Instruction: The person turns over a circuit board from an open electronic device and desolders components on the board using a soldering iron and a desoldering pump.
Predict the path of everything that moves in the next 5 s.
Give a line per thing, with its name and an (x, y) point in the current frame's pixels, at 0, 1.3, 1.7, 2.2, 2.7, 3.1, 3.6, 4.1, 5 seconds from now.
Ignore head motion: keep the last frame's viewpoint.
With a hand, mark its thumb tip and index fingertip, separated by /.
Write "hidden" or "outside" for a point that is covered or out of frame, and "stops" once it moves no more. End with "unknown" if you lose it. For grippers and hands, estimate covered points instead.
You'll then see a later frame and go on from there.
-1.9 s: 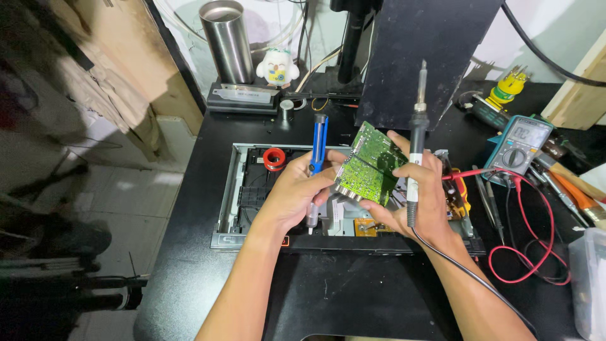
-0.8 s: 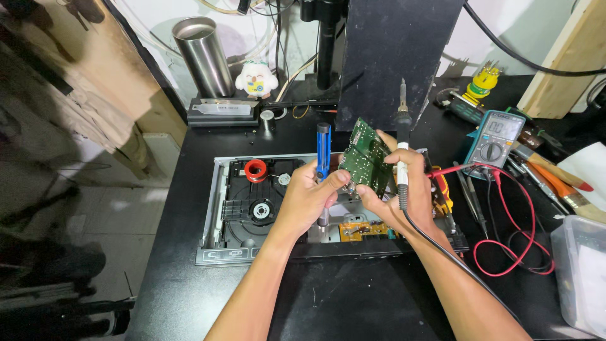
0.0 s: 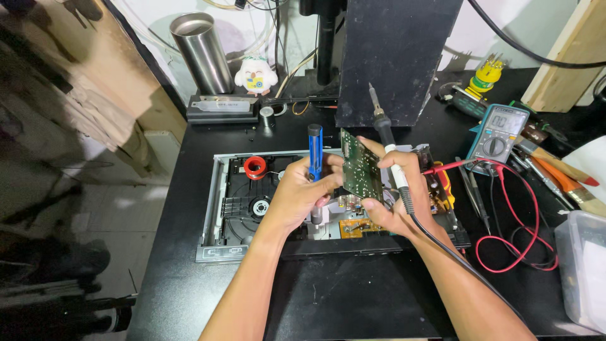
green circuit board: (360, 169) (346, 154) (330, 139) (323, 133) (324, 134) (326, 138) (333, 145) (338, 160) (337, 156)
soldering iron with white and black handle: (389, 144) (442, 124) (425, 131) (393, 154) (387, 156) (389, 157) (398, 155) (407, 157) (421, 140)
blue and silver desoldering pump: (315, 175) (299, 171) (289, 167) stops
left hand: (342, 177)/(343, 166) (315, 158)/(317, 149) (304, 154)/(303, 145) (301, 151)/(302, 138) (299, 151)/(302, 137) (300, 152)/(303, 139) (307, 154)/(310, 141) (306, 161)/(311, 148) (307, 161)/(314, 146)
right hand: (361, 201)/(386, 163) (475, 156)/(449, 131) (458, 143)/(438, 116) (394, 160)/(400, 148) (386, 163)/(394, 152) (390, 163)/(396, 154) (401, 161)/(405, 152) (408, 164)/(413, 154) (430, 150)/(423, 134)

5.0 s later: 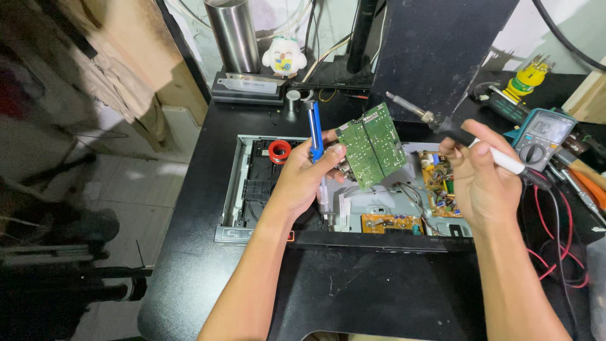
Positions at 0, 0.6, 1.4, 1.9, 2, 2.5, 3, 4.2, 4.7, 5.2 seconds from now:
green circuit board: (371, 147) (395, 148) (378, 169) (378, 170) (377, 172) (395, 149) (403, 154) (546, 125) (515, 130) (495, 138)
soldering iron with white and black handle: (464, 138) (441, 138) (422, 145) (428, 141) (425, 142) (444, 137) (453, 132) hidden hidden hidden
blue and silver desoldering pump: (318, 155) (338, 162) (328, 164) (327, 164) (325, 168) (336, 166) (345, 167) (535, 111) (487, 100) (469, 110)
left hand: (341, 149)/(347, 134) (360, 153)/(374, 150) (355, 180)/(358, 163) (355, 172)/(353, 165) (351, 177)/(350, 169) (373, 169)/(364, 156) (374, 162)/(382, 145) (555, 112)/(545, 97) (515, 109)/(513, 90) (501, 114)/(482, 100)
right hand: (474, 150)/(467, 133) (379, 189)/(427, 140) (376, 213)/(410, 156) (383, 208)/(413, 150) (384, 208)/(414, 150) (381, 187)/(431, 143) (426, 162)/(448, 127) (566, 131)/(509, 108) (552, 122)/(504, 108) (537, 121)/(481, 117)

